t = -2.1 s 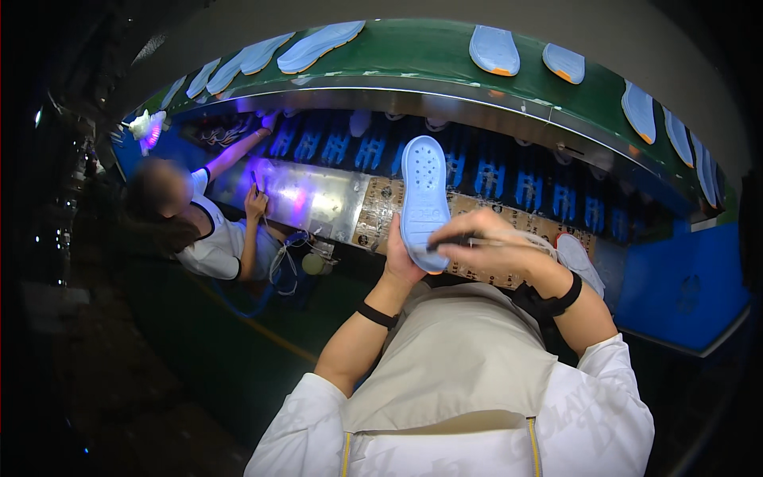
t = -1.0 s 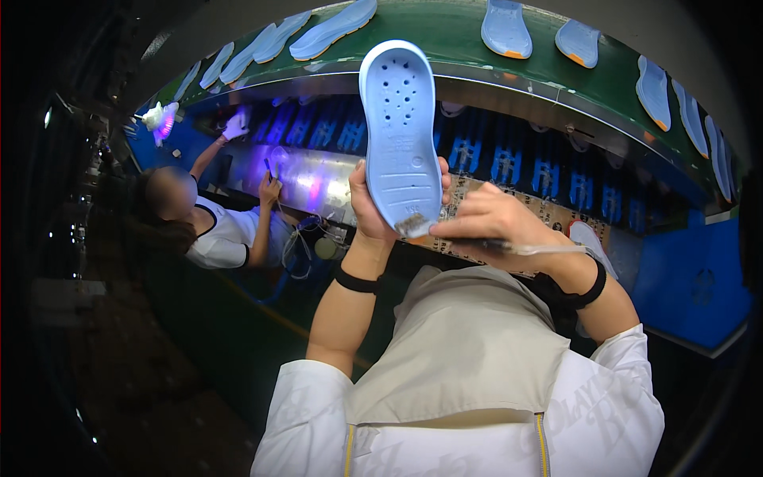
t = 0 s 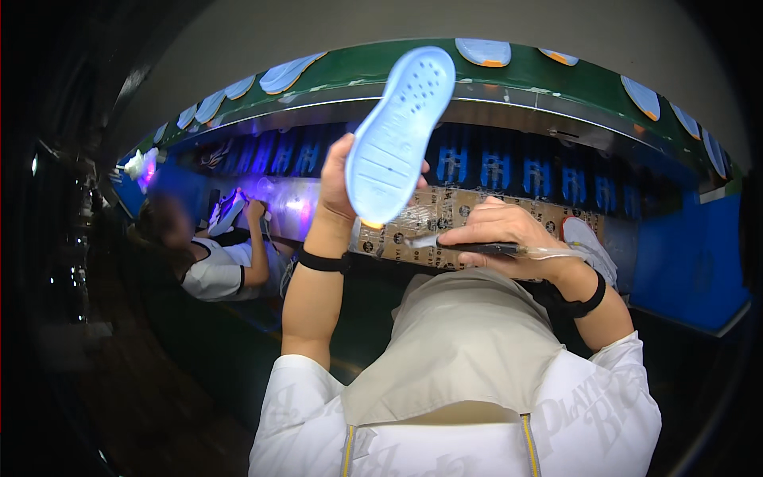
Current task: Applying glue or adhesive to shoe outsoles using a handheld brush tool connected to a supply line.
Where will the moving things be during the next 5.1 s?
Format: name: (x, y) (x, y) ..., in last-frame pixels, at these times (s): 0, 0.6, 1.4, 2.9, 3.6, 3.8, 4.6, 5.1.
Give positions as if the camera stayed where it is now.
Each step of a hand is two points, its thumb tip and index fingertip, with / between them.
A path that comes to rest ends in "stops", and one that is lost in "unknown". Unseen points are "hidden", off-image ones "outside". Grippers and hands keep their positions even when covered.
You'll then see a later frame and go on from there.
black glue brush with supply tube: (471, 246) (499, 228) (503, 199) (431, 229) (435, 259) (444, 245) (457, 217) (453, 207)
light blue outsole with orange tip: (397, 135) hidden hidden (396, 39) stops
light blue outsole with orange tip: (290, 73) (321, 108) (349, 141) (386, 203) (351, 167) (389, 155) (371, 171) (416, 241)
left hand: (348, 125)/(414, 126) (311, 68)/(303, 59) (341, 135)/(352, 121) (335, 177)/(401, 153) (283, 143)/(377, 112) (330, 108)/(417, 106) (331, 140)/(380, 131) (397, 234)/(427, 233)
right hand: (462, 273)/(444, 254) (494, 238)/(486, 220) (502, 203)/(492, 192) (431, 246)/(412, 234) (438, 265)/(416, 249) (443, 258)/(419, 241) (458, 229)/(443, 213) (449, 209)/(447, 205)

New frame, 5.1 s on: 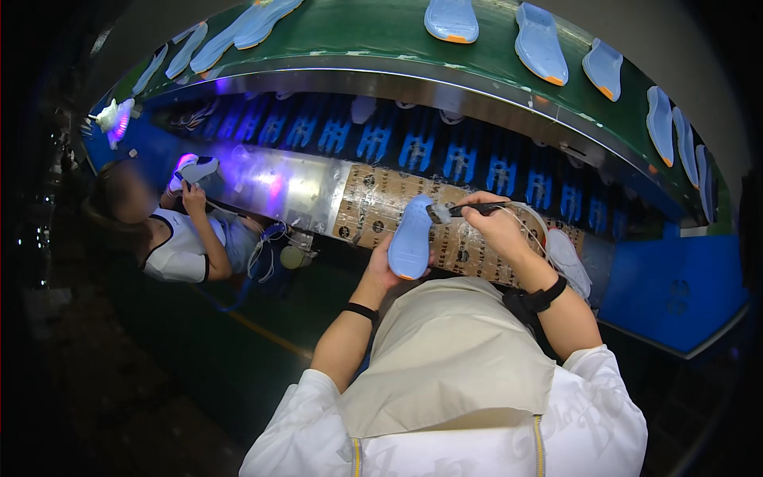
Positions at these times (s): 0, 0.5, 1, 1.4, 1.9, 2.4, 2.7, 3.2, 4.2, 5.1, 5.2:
black glue brush with supply tube: (467, 209) (434, 226) (443, 176) (434, 210) (431, 220) (449, 241) (458, 241) (466, 248) (513, 154) (487, 180) (481, 174)
light blue outsole with orange tip: (412, 237) (416, 190) (425, 202) (416, 189) (401, 162) (388, 136) (429, 130) (464, 160) (371, 91) hidden hidden
left hand: (389, 227)/(421, 230) (385, 199)/(422, 184) (387, 202)/(440, 194) (378, 195)/(423, 178) (356, 174)/(410, 152) (338, 147)/(416, 129) (360, 131)/(440, 135) (406, 137)/(449, 153) (322, 69)/(399, 69) (232, 64)/(223, 63) (230, 67)/(222, 65)
right hand: (464, 210)/(460, 206) (430, 222)/(430, 212) (438, 182)/(431, 160) (426, 209)/(416, 192) (428, 235)/(413, 215) (443, 269)/(428, 247) (455, 275)/(436, 253) (463, 272)/(443, 252) (515, 170)/(510, 147) (486, 186)/(485, 175) (480, 182)/(479, 170)

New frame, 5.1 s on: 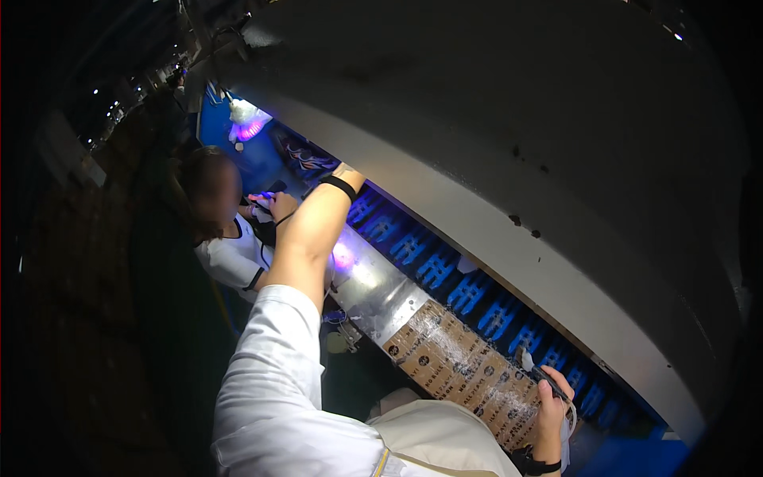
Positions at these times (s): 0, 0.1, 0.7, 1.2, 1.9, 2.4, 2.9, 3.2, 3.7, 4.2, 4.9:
black glue brush with supply tube: (544, 377) (541, 371) (533, 373) (514, 369) (516, 365) (487, 406) (482, 418) (483, 414) (492, 403) (497, 389) (504, 379)
light blue outsole with orange tip: hidden hidden (398, 201) (462, 365) (497, 403) (472, 393) (443, 380) (470, 380) (519, 405) (491, 386) (439, 383)
left hand: (379, 145)/(371, 137) (377, 146)/(369, 137) (401, 210)/(393, 190) (434, 310)/(478, 311) (456, 336)/(499, 345) (442, 317)/(495, 326) (403, 288)/(480, 299) (405, 272)/(495, 291) (537, 298)/(546, 313) (533, 315)/(514, 331) (421, 352)/(447, 372)
right hand: (541, 383)/(543, 371) (538, 378)/(541, 366) (535, 375)/(535, 365) (527, 375)/(524, 364) (504, 375)/(504, 359) (487, 409)/(484, 397) (471, 424)/(467, 409) (477, 419)/(473, 406) (486, 412)/(477, 401) (495, 406)/(488, 393) (503, 380)/(502, 374)

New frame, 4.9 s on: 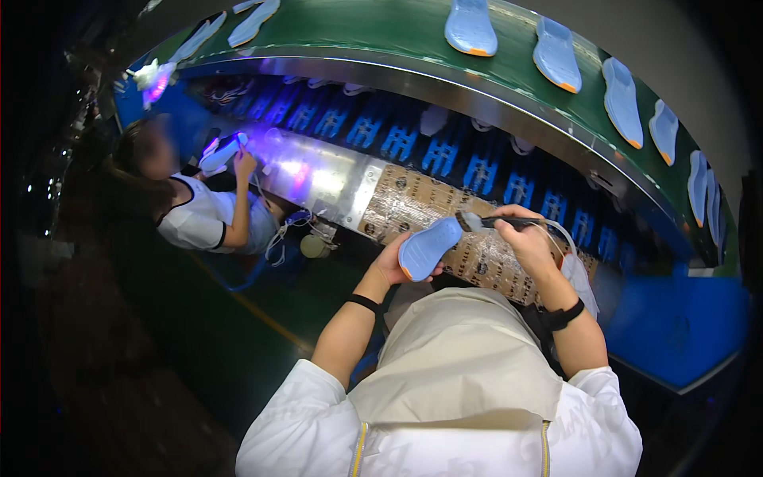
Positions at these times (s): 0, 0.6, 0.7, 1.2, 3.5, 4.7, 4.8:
black glue brush with supply tube: (498, 222) (468, 247) (473, 261) (476, 191) (478, 254) (526, 207) (534, 223)
light blue outsole with orange tip: (430, 247) (454, 192) (451, 193) (456, 204) (492, 169) (392, 25) (392, 25)
left hand: (404, 227)/(439, 241) (429, 199)/(466, 188) (424, 194)/(467, 185) (425, 204)/(473, 198) (444, 145)/(479, 159) (374, 44)/(410, 53) (383, 59)/(393, 63)
right hand: (498, 223)/(494, 217) (466, 249)/(463, 239) (471, 265)/(465, 255) (472, 202)/(469, 181) (481, 276)/(464, 261) (525, 214)/(524, 198) (528, 228)/(528, 211)

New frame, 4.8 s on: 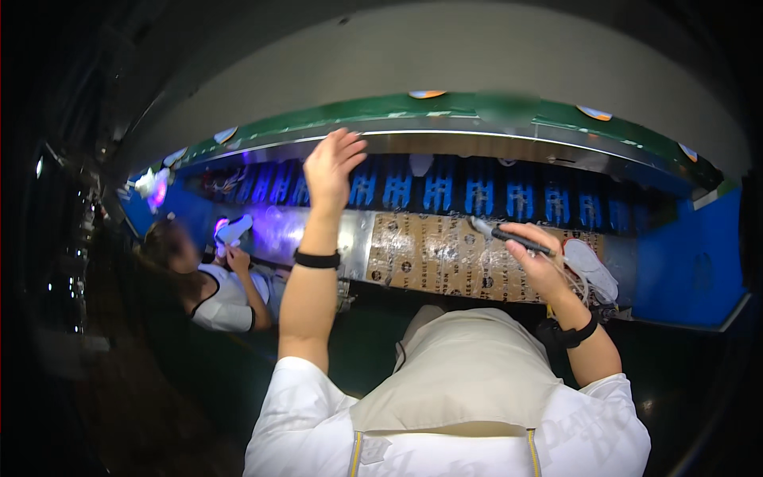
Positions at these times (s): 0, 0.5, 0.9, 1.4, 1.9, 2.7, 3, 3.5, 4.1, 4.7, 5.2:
black glue brush with supply tube: (513, 237) (510, 250) (465, 243) (455, 263) (467, 263) (478, 239) (483, 254) hidden hidden (560, 258) (553, 232)
light blue outsole with orange tip: (225, 135) hidden hidden hidden hidden hidden hidden hidden hidden (335, 125) (449, 243)
left hand: (329, 133)/(343, 130) (246, 126)/(238, 118) (240, 140)/(222, 137) (278, 58)/(259, 44) (322, 160)/(320, 152) (248, 141)/(237, 143) (267, 108)/(256, 110) (284, 91)/(272, 93) (275, 113)/(258, 113) (326, 106)/(288, 104) (395, 210)/(435, 185)
right hand: (508, 245)/(504, 227) (507, 254)/(508, 243) (461, 249)/(461, 235) (452, 271)/(453, 256) (468, 272)/(464, 259) (480, 245)/(478, 232) (469, 254)/(471, 240) (457, 246)/(460, 235) (520, 264)/(520, 252) (558, 264)/(551, 251) (556, 236)/(544, 224)

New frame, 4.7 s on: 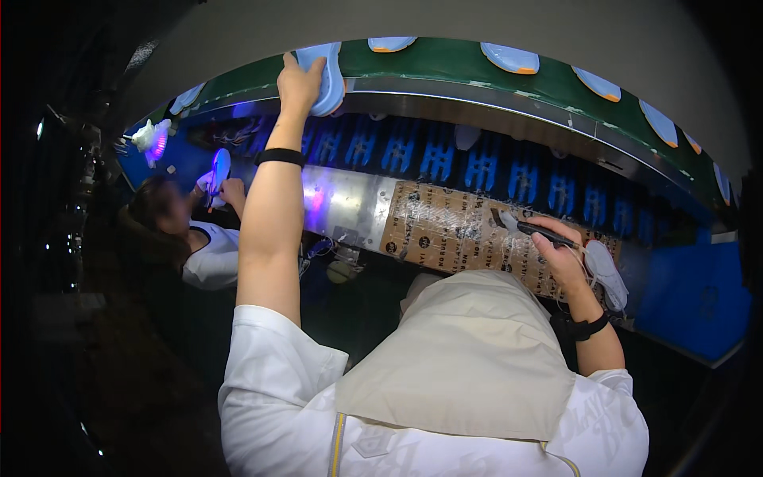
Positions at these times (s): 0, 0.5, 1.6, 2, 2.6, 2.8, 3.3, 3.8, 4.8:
black glue brush with supply tube: (536, 230) (528, 200) (498, 163) (474, 202) (450, 248) (459, 237) (473, 248) (471, 259) (496, 213)
light blue outsole with orange tip: (322, 76) (411, 177) (465, 210) (448, 210) (378, 180) (369, 177) (436, 147) (463, 171) (411, 243)
left hand: (321, 60)/(286, 57) (370, 159)/(414, 140) (411, 177)/(466, 166) (389, 178)/(440, 162) (316, 165)/(395, 132) (304, 158)/(381, 120) (372, 88)/(458, 101) (477, 106)/(485, 145) (379, 224)/(416, 232)
right hand: (533, 237)/(529, 223) (531, 204)/(520, 190) (499, 185)/(490, 166) (474, 214)/(462, 199) (453, 258)/(435, 241) (457, 266)/(440, 248) (473, 267)/(450, 251) (474, 257)/(454, 247) (492, 215)/(486, 210)

